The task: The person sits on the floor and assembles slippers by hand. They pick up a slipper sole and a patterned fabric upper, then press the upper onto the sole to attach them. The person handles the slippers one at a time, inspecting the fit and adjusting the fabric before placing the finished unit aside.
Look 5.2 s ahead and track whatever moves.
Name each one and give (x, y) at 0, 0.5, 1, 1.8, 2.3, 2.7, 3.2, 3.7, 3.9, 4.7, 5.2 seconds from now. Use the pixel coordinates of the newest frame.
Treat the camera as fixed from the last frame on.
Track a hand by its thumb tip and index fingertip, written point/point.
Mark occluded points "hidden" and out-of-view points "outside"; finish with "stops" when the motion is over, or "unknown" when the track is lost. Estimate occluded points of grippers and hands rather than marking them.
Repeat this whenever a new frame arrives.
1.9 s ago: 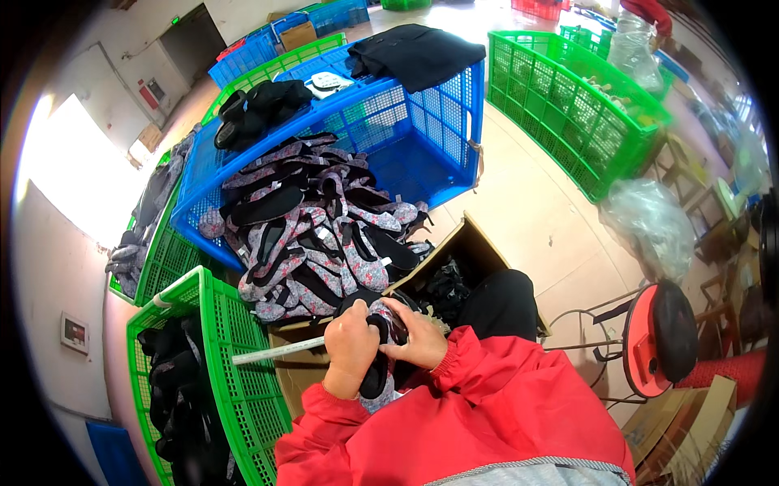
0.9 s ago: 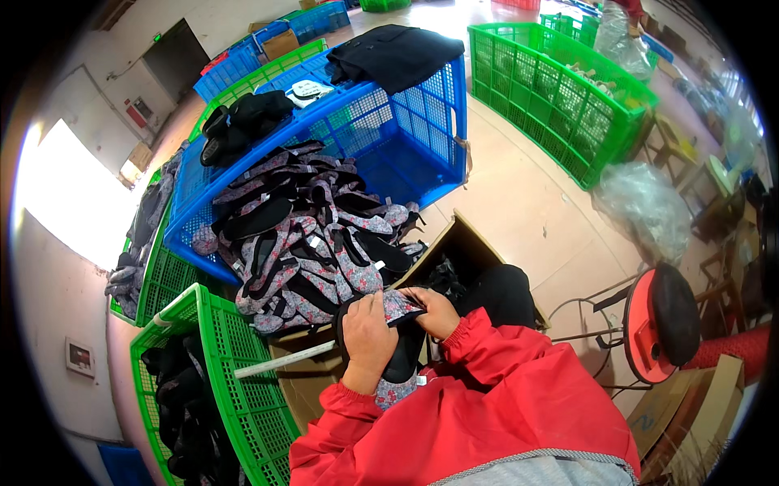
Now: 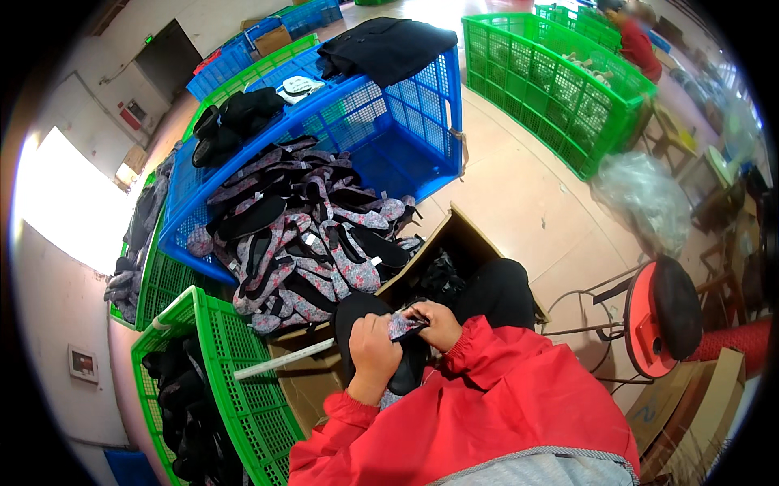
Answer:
floral slipper with black sole: (405, 349) (400, 361) (395, 369) (373, 380) (375, 377) (376, 384) (370, 389) (370, 390) (369, 390) (377, 373) (385, 357)
small thread snips: hidden (414, 327) (411, 328) (390, 344) (389, 344) (386, 352) (382, 355) (384, 354) (382, 355) hidden hidden
left hand: (387, 335)/(390, 320) (388, 354)/(385, 347) (390, 368)/(387, 364) (371, 383)/(366, 374) (382, 385)/(377, 372) (369, 380)/(375, 378) (354, 385)/(364, 366) (352, 382)/(360, 369) (351, 376)/(358, 367) (378, 400)/(380, 356) (393, 371)/(394, 343)
right hand: (414, 326)/(405, 315) (416, 343)/(402, 338) (410, 354)/(397, 345) (376, 360)/(374, 356) (377, 355)/(377, 357) (373, 362)/(379, 366) (373, 366)/(371, 371) (373, 370)/(379, 373) (372, 369)/(377, 373) (371, 360)/(363, 361) (375, 360)/(362, 354)

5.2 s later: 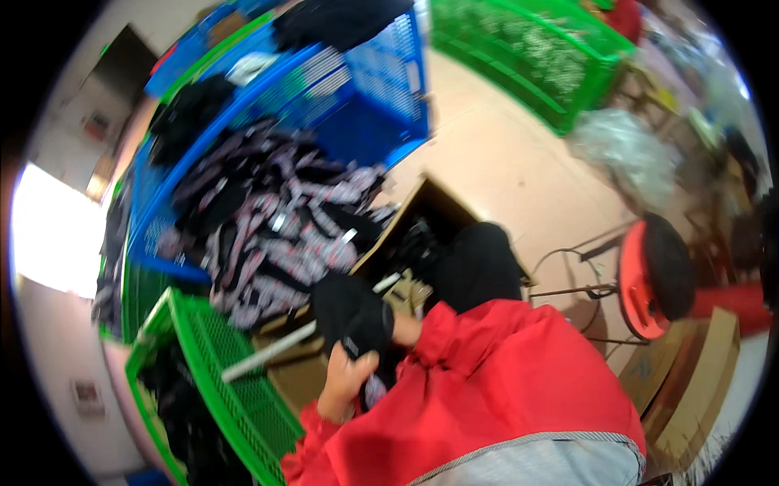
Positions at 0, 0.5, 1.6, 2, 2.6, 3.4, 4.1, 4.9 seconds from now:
floral slipper with black sole: (369, 340) (372, 340) (321, 329) (341, 337) (362, 349) (368, 356) stops
small thread snips: hidden hidden (395, 309) (401, 311) (401, 325) (390, 324) stops
left hand: (377, 356)/(376, 325) (341, 325)/(350, 310) (284, 351)/(281, 340) (333, 339)/(321, 312) (362, 319)/(358, 316) (372, 317)/(369, 315) (377, 316)/(376, 315) (378, 314)/(376, 314)
right hand: (360, 343)/(346, 338) (377, 317)/(370, 320) (383, 326)/(382, 317) (387, 330)/(383, 317) (399, 346)/(387, 330) (395, 330)/(385, 326) stops

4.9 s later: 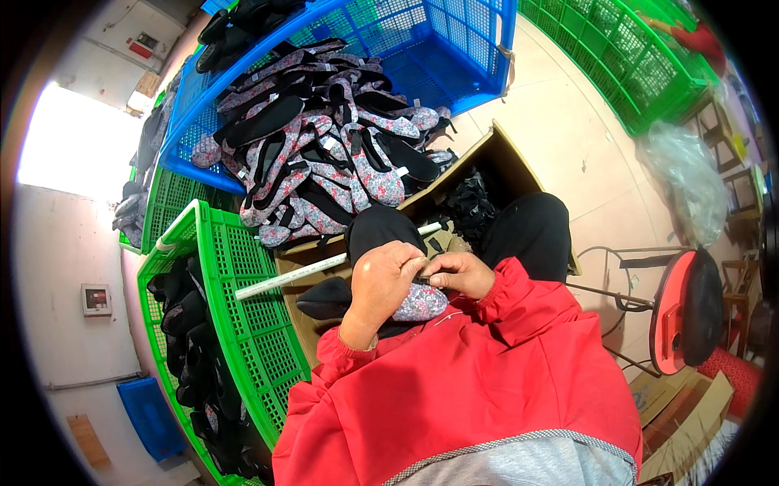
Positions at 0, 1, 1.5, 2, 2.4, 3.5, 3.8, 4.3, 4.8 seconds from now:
floral slipper with black sole: (402, 304) (411, 265) (406, 283) (407, 282) (408, 287) (401, 297) (398, 300) (407, 313) (407, 313)
small thread snips: (426, 278) (470, 242) (465, 250) (460, 258) (459, 262) (444, 262) (450, 248) (457, 250) (458, 272)
left hand: (421, 260)/(418, 260) (410, 259)/(413, 241) (397, 305)/(403, 272) (412, 280)/(406, 263) (408, 261)/(404, 262) (400, 245)/(403, 249) (388, 238)/(385, 232) (433, 283)/(428, 278) (424, 270)/(419, 271)
right hand: (431, 281)/(425, 277) (455, 252)/(436, 244) (454, 248)/(437, 272) (442, 275)/(440, 272) (440, 281)/(440, 277) (432, 271)/(431, 268) (433, 261)/(437, 262) (439, 264)/(442, 269) (465, 260)/(457, 267)

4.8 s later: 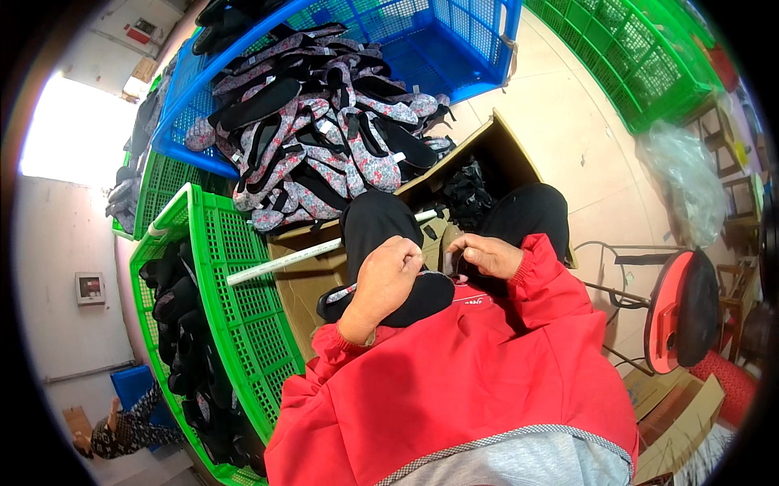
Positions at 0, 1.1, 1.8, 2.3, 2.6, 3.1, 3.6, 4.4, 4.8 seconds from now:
small thread snips: (454, 260) (440, 271) (439, 272) (453, 268) (455, 265) (466, 257) (467, 258) (459, 255) (452, 267)
left hand: (420, 257)/(415, 258) (422, 258)/(419, 258) (424, 256)/(419, 257) (427, 213)/(423, 213) (427, 180)/(427, 177) (398, 241)/(394, 238) (422, 269)/(418, 269) (428, 259)/(423, 260) (434, 260)/(428, 260)
right hand: (462, 249)/(453, 255) (443, 276)/(435, 275) (444, 277)/(436, 272) (442, 296)/(434, 278) (444, 292)/(436, 276) (451, 283)/(444, 268) (450, 284)/(444, 269) (468, 249)/(455, 245) (459, 280)/(449, 269)

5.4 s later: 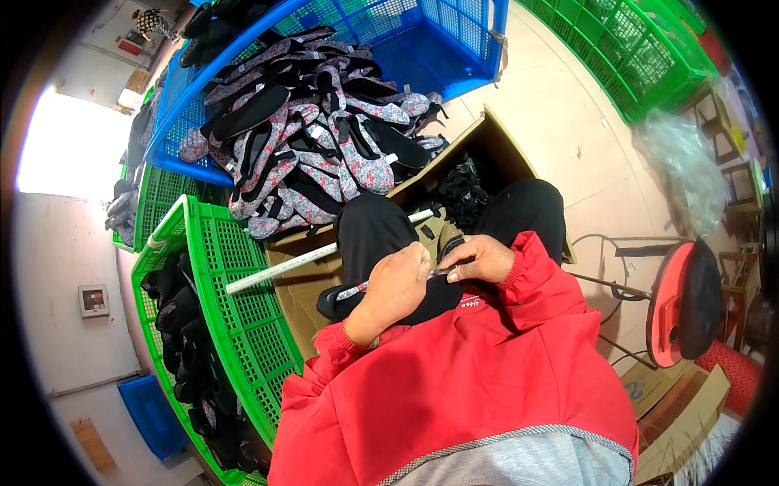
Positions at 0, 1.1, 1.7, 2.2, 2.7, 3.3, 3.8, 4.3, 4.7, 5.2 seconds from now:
floral slipper with black sole: (411, 301) (408, 292) (401, 273) (422, 205) (472, 219) (412, 281) (412, 275) (385, 235) (389, 224) (391, 222)
small thread snips: (443, 270) (457, 263) (467, 244) (515, 208) hidden hidden (420, 253) (399, 195) (406, 185) (415, 183)
left hand: (427, 261)/(422, 262) (416, 199)/(408, 200) (399, 298)/(410, 269) (445, 249)/(447, 217) (452, 208)/(458, 207) (397, 266)/(390, 263) (391, 266)/(385, 260) (387, 255)/(372, 250) (395, 247)/(377, 240) (400, 243)/(384, 245)
right hand: (450, 282)/(442, 270) (449, 290)/(437, 276) (462, 247)/(445, 254) (498, 213)/(486, 195) (491, 230)/(494, 204) (411, 302)/(411, 280) (404, 269)/(409, 265) (376, 216)/(382, 214) (381, 199)/(384, 202) (391, 197)/(389, 197)

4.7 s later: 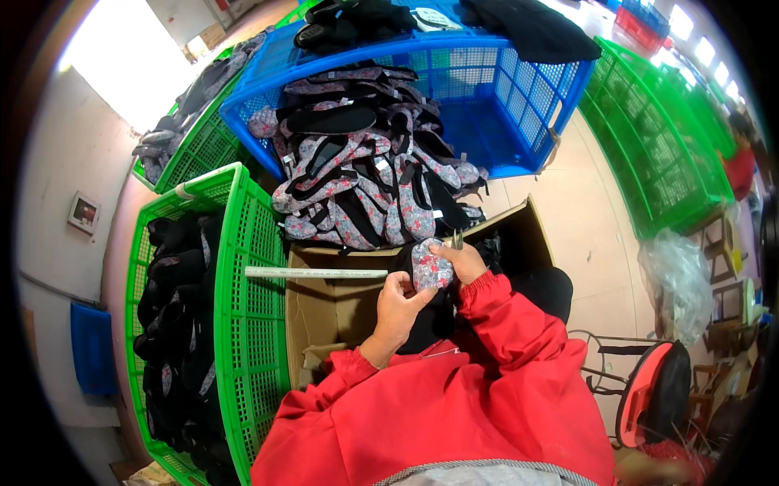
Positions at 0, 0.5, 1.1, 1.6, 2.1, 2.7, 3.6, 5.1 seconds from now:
floral slipper with black sole: (431, 269) (432, 267) (431, 269) (436, 266) (438, 269) (428, 266) (425, 266) (419, 259)
small thread snips: (458, 241) (463, 242) (473, 254) (479, 262) (473, 271) (457, 271) hidden (428, 290)
left hand: (430, 289)/(413, 279) (435, 288)/(419, 285) (431, 293)/(414, 291) (420, 283)/(418, 280) (418, 281)/(416, 278) (423, 291)/(418, 275) (425, 292)/(428, 270) (388, 248)/(390, 243)
right hand: (433, 245)/(433, 249) (439, 246)/(436, 246) (444, 254)/(446, 252) (458, 257)/(455, 254) (452, 275)/(451, 276) (434, 270)/(434, 269) (446, 272)/(451, 256) (415, 296)/(420, 300)

